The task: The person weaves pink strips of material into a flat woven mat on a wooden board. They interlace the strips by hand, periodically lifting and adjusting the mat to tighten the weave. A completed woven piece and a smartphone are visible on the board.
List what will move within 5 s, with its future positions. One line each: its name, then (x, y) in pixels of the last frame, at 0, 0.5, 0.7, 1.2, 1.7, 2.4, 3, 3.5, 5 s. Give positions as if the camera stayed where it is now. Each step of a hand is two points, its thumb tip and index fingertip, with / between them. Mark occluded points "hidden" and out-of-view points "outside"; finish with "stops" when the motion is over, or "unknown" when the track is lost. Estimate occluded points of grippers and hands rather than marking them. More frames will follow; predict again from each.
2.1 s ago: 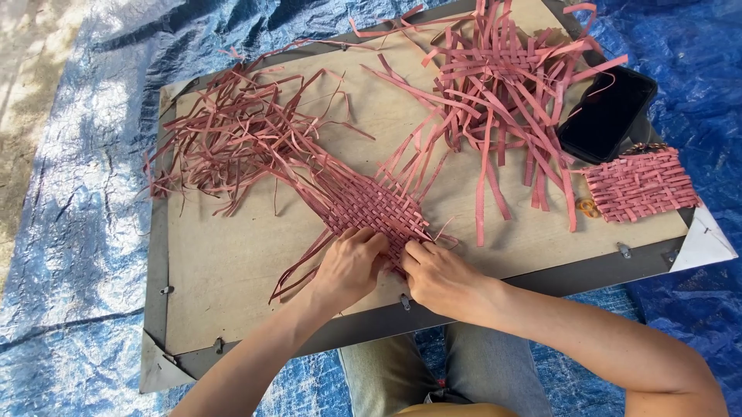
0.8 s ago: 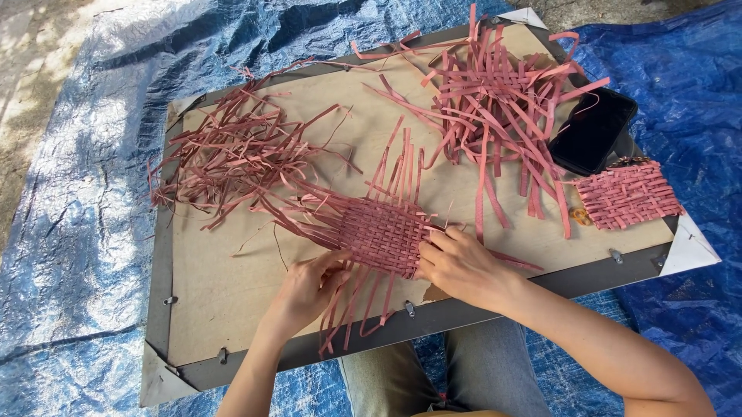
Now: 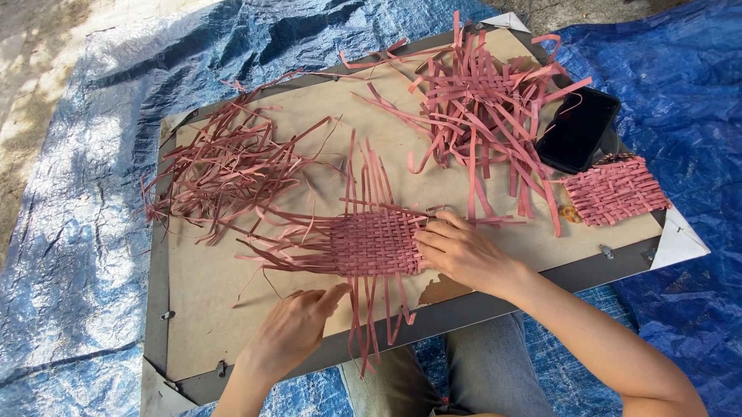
left hand: (316, 307)/(339, 300) (389, 273)/(400, 254) (389, 273)/(409, 257) (387, 272)/(416, 263) (386, 274)/(415, 265) (385, 276)/(413, 266) (388, 276)/(417, 265) stops
right hand: (423, 259)/(415, 245) (412, 254)/(419, 244) (414, 253)/(417, 244) (414, 233)/(415, 222) (418, 235)/(409, 229) (425, 257)/(414, 243) (417, 259)/(407, 237) (419, 256)/(404, 243) (351, 210)/(347, 217)

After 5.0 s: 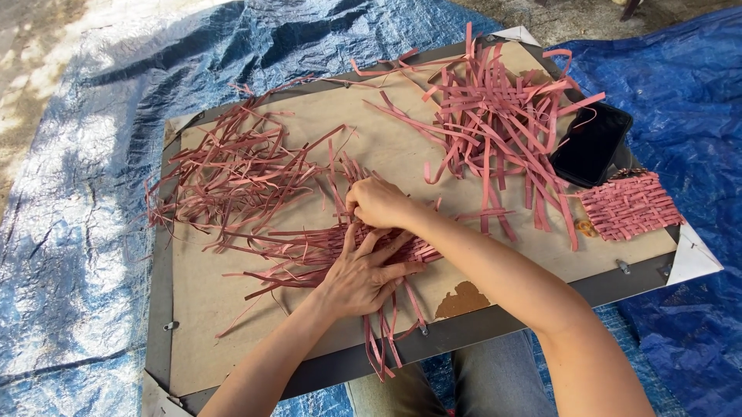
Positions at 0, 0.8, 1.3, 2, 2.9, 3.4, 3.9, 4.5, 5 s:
left hand: (400, 277)/(424, 267) (399, 281)/(425, 266) (401, 283)/(422, 258) (406, 286)/(391, 243) stops
right hand: (356, 210)/(352, 216) (372, 211)/(359, 223) (376, 209)/(362, 221) (353, 214)/(345, 217) (363, 212)/(352, 217) (341, 199)/(333, 207) (339, 199)/(332, 205) (328, 168)/(322, 179) (331, 170)/(328, 178)

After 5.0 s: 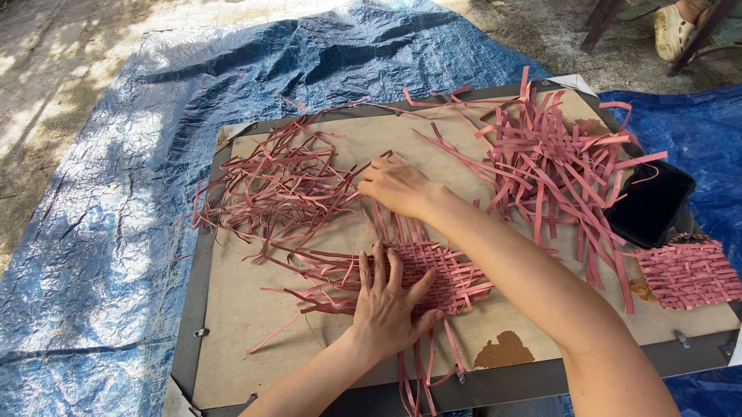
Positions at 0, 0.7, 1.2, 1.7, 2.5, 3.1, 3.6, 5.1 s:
right hand: (378, 188)/(374, 194) (388, 207)/(386, 209) (384, 221)/(389, 223) (383, 214)/(378, 218) (390, 240)/(392, 236) (400, 233)/(392, 243) (388, 232)/(387, 235) (388, 242)/(394, 241)

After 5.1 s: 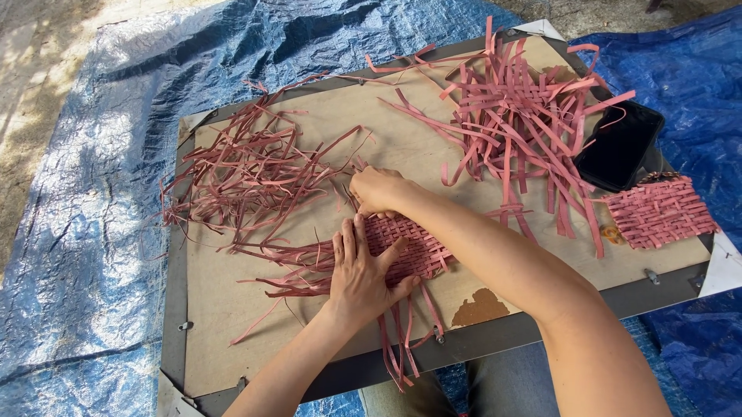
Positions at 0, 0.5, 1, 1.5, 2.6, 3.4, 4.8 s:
right hand: (363, 217)/(369, 215) (379, 186)/(375, 188) (380, 185)/(375, 190) (361, 171)/(361, 182) (363, 193)/(370, 192) (401, 204)/(408, 214) (370, 194)/(375, 198)

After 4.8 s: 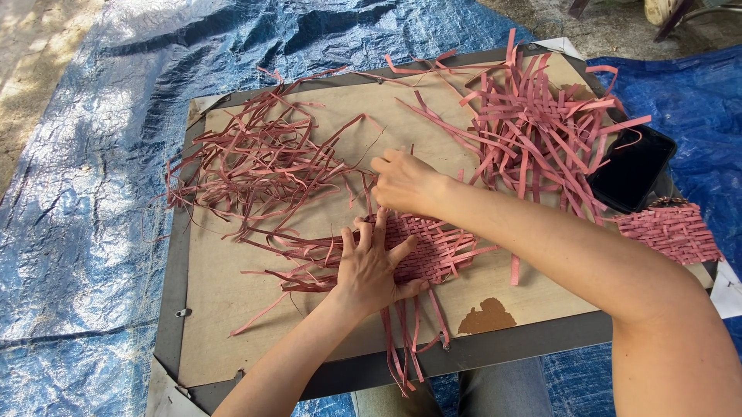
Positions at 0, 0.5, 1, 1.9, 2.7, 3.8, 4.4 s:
left hand: (425, 289)/(409, 240) (428, 289)/(410, 238) (428, 291)/(410, 240) (430, 292)/(397, 219) (431, 291)/(409, 225) (431, 283)/(382, 207) (361, 242)/(374, 209)
right hand: (387, 190)/(391, 194) (408, 176)/(406, 186) (414, 191)/(404, 190) (428, 213)/(417, 210) (428, 208)/(414, 217) (412, 216)/(408, 217) (411, 215)/(403, 214)

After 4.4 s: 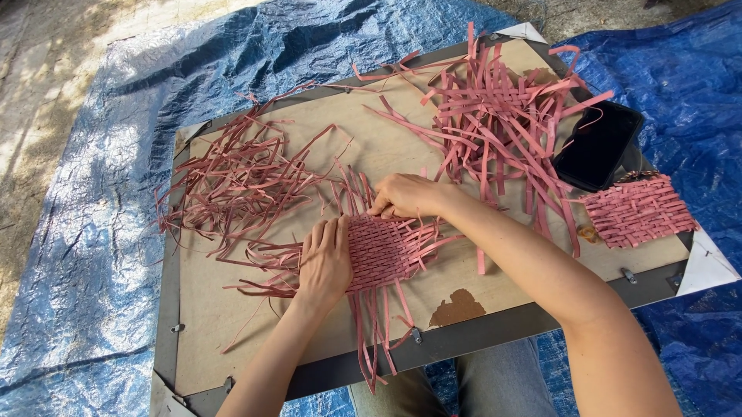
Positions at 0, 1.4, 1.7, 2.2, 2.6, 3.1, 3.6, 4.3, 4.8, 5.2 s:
left hand: (336, 252)/(345, 218) (365, 246)/(372, 219) (373, 248)/(372, 222) (373, 250)/(372, 225) (372, 251)/(372, 224) (374, 248)/(372, 227) (369, 249)/(373, 224) (344, 233)/(327, 202) (369, 217)/(359, 208) (380, 217)/(372, 206)
right hand: (386, 219)/(379, 219) (378, 218)/(365, 215) (377, 214)/(366, 208) (399, 209)/(399, 209) (404, 215)/(398, 213) (394, 212)/(398, 214) (384, 213)/(387, 213) stops

